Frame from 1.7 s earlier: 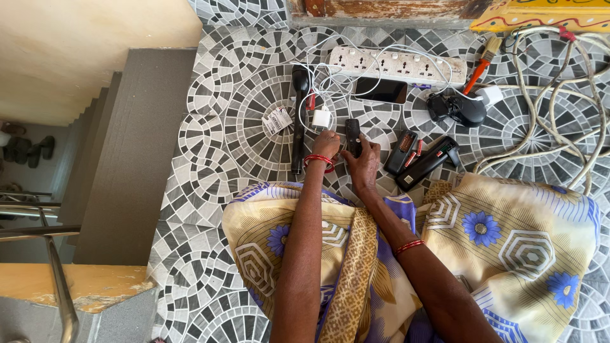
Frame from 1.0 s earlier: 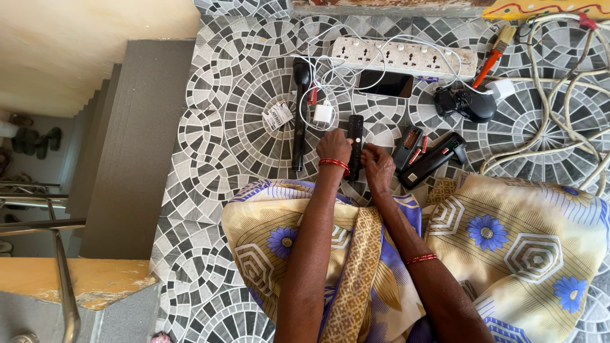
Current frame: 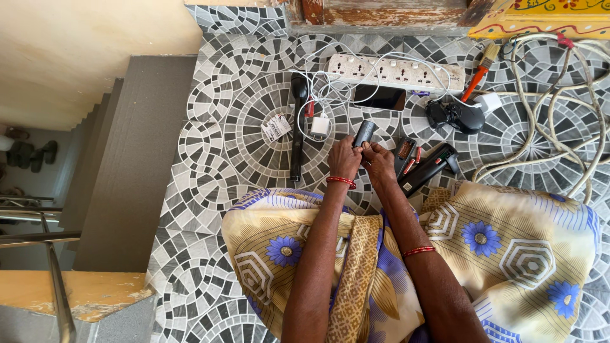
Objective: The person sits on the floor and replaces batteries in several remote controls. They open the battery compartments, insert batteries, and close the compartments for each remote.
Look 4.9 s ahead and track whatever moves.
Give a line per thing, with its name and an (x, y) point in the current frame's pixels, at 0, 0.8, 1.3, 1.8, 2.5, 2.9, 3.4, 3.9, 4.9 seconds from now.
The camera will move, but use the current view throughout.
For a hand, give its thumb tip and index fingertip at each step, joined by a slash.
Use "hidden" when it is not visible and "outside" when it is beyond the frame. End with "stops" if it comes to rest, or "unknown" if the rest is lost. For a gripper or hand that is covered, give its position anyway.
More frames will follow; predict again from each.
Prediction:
black remote control with red batteries: (360, 142) (373, 120) (389, 121) (399, 113) (393, 117) (332, 116) (361, 145) (381, 135) (395, 135)
black battery cover: (365, 131) (382, 104) (402, 106) (410, 98) (407, 99) hidden hidden hidden (421, 120)
left hand: (361, 147)/(353, 145) (387, 136)/(360, 131) (398, 144)/(385, 127) (393, 129)/(386, 112) (397, 129)/(388, 125) (352, 125)/(344, 116) (371, 149)/(369, 151) (393, 143)/(390, 139) (408, 152)/(398, 136)
right hand: (366, 143)/(362, 145) (390, 119)/(396, 99) (393, 133)/(419, 84) (398, 130)/(426, 77) (410, 112)/(420, 102) (451, 91)/(455, 86) (415, 186)/(421, 183) (404, 196)/(418, 184) (440, 110)/(437, 93)

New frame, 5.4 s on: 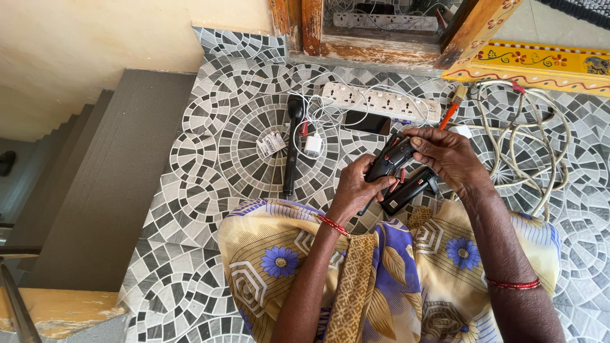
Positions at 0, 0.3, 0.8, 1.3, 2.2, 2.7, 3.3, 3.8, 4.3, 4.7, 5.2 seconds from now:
black remote control with red batteries: (381, 165) (385, 164) (386, 164) (386, 158) (380, 155) (387, 153) (387, 157) (388, 171) (379, 184) (372, 162) (342, 137)
black battery cover: (400, 153) (397, 149) (398, 149) (397, 142) (393, 140) (400, 140) (402, 141) (402, 144) (405, 165) (409, 158) (374, 155)
left hand: (395, 180)/(385, 169) (397, 179)/(386, 171) (399, 179)/(389, 168) (398, 174)/(389, 162) (383, 160)/(377, 146) (390, 167)/(379, 143) (391, 168)/(385, 142) (393, 174)/(398, 155) (386, 189)/(397, 178) (314, 148)/(358, 148) (325, 113)/(337, 123)
right hand: (417, 141)/(409, 133) (410, 142)/(406, 132) (404, 140)/(402, 126) (403, 143)/(406, 125) (405, 148)/(417, 123) (398, 157)/(417, 129) (402, 154)/(422, 130) (405, 145)/(420, 131) (414, 182)/(401, 149) (405, 177)/(412, 141) (368, 172)/(383, 143)

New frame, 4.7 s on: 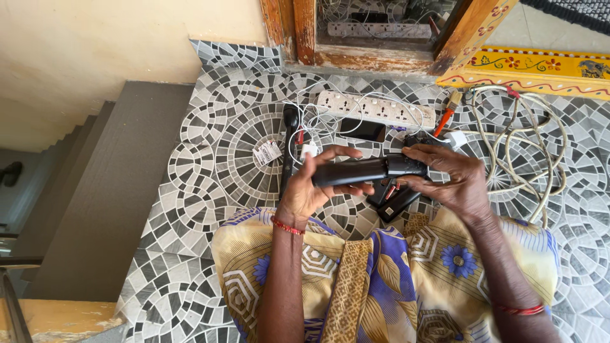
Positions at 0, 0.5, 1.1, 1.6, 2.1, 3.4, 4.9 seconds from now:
black remote control with red batteries: (367, 171) (337, 146) (338, 144) (334, 142) (332, 145) (338, 152) (380, 165)
black battery cover: (405, 166) (370, 163) (366, 159) (365, 155) (371, 156) (374, 162) (394, 155)
left hand: (308, 159)/(352, 157) (319, 122)/(332, 131) (329, 121)/(340, 134) (355, 145)/(349, 138) (355, 158)/(343, 135) (349, 160)/(349, 154) (378, 174)/(372, 150)
right hand: (402, 184)/(408, 149) (364, 180)/(378, 151) (361, 175)/(372, 149) (358, 171)/(370, 144) (383, 167)/(384, 150) (379, 175)/(386, 157) (393, 166)/(411, 140)

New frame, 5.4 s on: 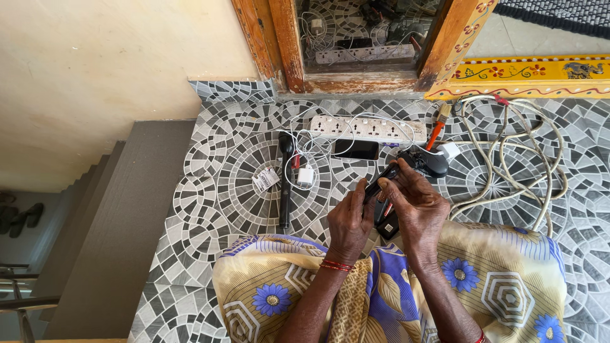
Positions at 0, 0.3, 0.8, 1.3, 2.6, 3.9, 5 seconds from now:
black remote control with red batteries: (376, 186) (362, 182) (356, 214) (369, 184) (376, 190) (384, 196) (378, 191)
black battery cover: (389, 173) (407, 162) (374, 202) (395, 164) (390, 174) (395, 183) (389, 177)
left hand: (373, 197)/(363, 179) (377, 197)/(369, 184) (377, 214)/(368, 200) (373, 194)/(361, 184) (378, 197)/(370, 187) (393, 203)/(386, 191) (386, 198)/(382, 190)
right hand: (385, 185)/(399, 162) (407, 179)/(414, 156) (397, 207)/(357, 167) (396, 161)/(397, 154) (381, 188)/(400, 164) (405, 188)/(407, 171) (387, 192)/(394, 168)

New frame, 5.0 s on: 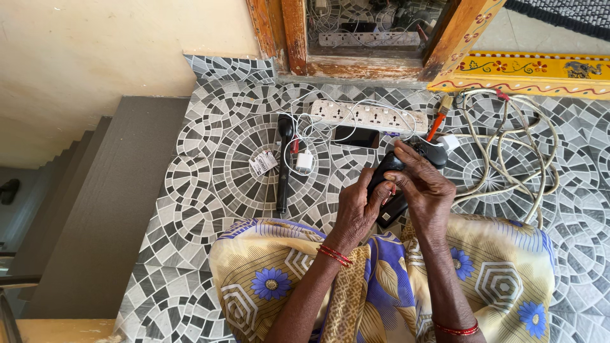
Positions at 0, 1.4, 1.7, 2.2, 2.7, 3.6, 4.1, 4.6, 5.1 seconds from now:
black remote control with red batteries: (381, 176) (389, 183) (393, 185) (387, 177) (386, 174) (370, 208) (369, 212) (375, 197) (383, 180)
black battery cover: (393, 162) (403, 176) (406, 177) (397, 160) (397, 159) (390, 187) (391, 182) (389, 183) (396, 166)
left hand: (389, 183)/(384, 175) (395, 189)/(385, 175) (399, 194)/(386, 180) (401, 191)/(389, 171) (399, 193)/(386, 178) (388, 217)/(382, 187) (395, 205)/(384, 188) (384, 202)/(373, 183) (388, 191)/(380, 176)
right hand: (390, 177)/(399, 153) (410, 180)/(400, 165) (413, 179)/(406, 164) (399, 171)/(406, 150) (397, 170)/(406, 149) (400, 202)/(388, 179) (399, 203)/(380, 185) (399, 202)/(375, 190) (412, 182)/(411, 143)

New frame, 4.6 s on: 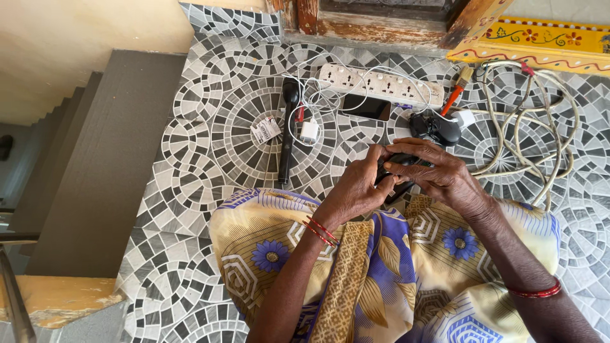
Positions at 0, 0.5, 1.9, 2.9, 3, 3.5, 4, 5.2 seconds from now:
black remote control with red batteries: (384, 174) (395, 156) (404, 166) (394, 166) (396, 167) (386, 176) (389, 177) (394, 168)
black battery cover: (400, 160) (411, 142) (416, 158) (421, 181) (423, 182) (431, 181) (428, 190) (422, 196)
left hand: (393, 180)/(382, 160) (400, 168)/(392, 152) (410, 175)/(402, 155) (397, 166)/(394, 164) (399, 168)/(396, 169) (373, 147)/(398, 155) (379, 153)/(395, 159) (392, 160)/(400, 151)
right hand: (408, 181)/(385, 167) (427, 160)/(429, 118) (421, 166)/(432, 139) (410, 162)/(407, 169) (412, 165)/(411, 171) (434, 162)/(420, 160) (429, 165)/(418, 165) (420, 173)/(411, 168)

